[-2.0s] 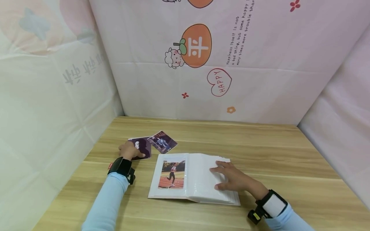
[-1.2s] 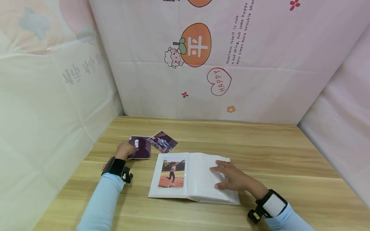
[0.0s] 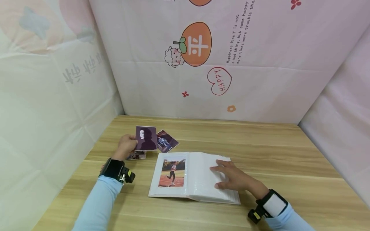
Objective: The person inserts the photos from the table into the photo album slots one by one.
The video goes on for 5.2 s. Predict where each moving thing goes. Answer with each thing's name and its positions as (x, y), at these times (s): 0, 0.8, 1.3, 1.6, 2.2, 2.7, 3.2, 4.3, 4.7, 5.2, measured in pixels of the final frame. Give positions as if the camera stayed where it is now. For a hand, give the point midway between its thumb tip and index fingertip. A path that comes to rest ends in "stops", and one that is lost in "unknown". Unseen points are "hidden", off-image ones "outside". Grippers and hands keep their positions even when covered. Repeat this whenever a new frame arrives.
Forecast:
purple portrait photo: (146, 138) (172, 140) (189, 147) (197, 152) (200, 156) (204, 159) (206, 162) (211, 160) (216, 146) (216, 138)
left hand: (140, 140) (165, 142) (182, 148) (189, 153) (193, 157) (196, 159) (199, 163) (201, 183) (203, 189) (206, 188)
right hand: (217, 177) (217, 177) (217, 177) (218, 176) (219, 168) (221, 150) (219, 152) (225, 150) (230, 139) (231, 132)

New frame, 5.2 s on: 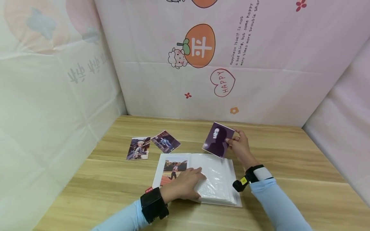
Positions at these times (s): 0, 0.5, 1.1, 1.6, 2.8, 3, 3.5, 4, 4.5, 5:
purple portrait photo: (219, 140) (214, 138) (211, 138) (213, 137) (210, 141) (210, 143) (209, 144) (209, 150) (209, 152) (207, 156)
right hand: (234, 134) (229, 133) (226, 134) (229, 136) (224, 134) (223, 135) (221, 135) (219, 140) (218, 142) (218, 146)

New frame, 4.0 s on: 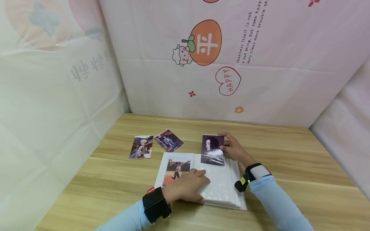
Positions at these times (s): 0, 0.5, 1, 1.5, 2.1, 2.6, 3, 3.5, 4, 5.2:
purple portrait photo: (213, 150) (213, 153) (211, 157) (210, 160) (210, 168) (210, 172) stops
right hand: (224, 140) (223, 143) (223, 147) (222, 149) (219, 153) (219, 156) (219, 159) (219, 155) (229, 169) (232, 179)

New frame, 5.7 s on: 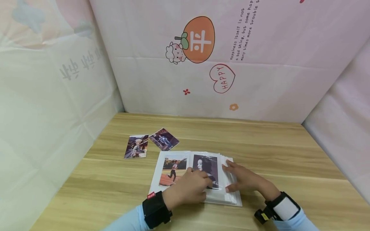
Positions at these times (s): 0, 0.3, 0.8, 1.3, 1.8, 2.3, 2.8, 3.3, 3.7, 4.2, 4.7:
purple portrait photo: (205, 171) (205, 171) (205, 169) (204, 165) (195, 155) hidden hidden hidden hidden hidden hidden
white photo album page: (206, 175) (206, 174) (205, 172) (204, 169) (195, 164) (184, 165) (179, 167) (176, 170) (176, 171) stops
left hand: (211, 190) (217, 192) (217, 187) (218, 179) (197, 172) (182, 173) (174, 173) (168, 176) (166, 185) (164, 188) (164, 188)

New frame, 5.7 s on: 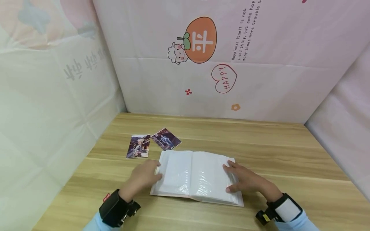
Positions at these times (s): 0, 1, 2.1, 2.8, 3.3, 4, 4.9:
left hand: (165, 171) (139, 155) (136, 156) (133, 156) (132, 157) (131, 156) (123, 155)

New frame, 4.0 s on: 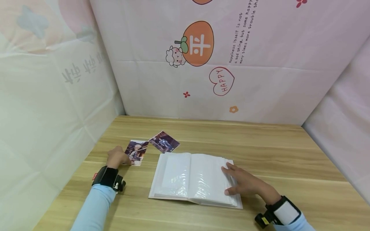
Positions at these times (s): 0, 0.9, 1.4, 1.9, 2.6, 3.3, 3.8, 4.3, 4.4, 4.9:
photo of a white-haired character: (136, 153) (133, 153) (133, 149) (143, 144) (175, 146) (193, 155) (196, 156) (202, 162) stops
left hand: (129, 160) (122, 159) (127, 155) (137, 150) (168, 151) (186, 160) (189, 161) (193, 166) stops

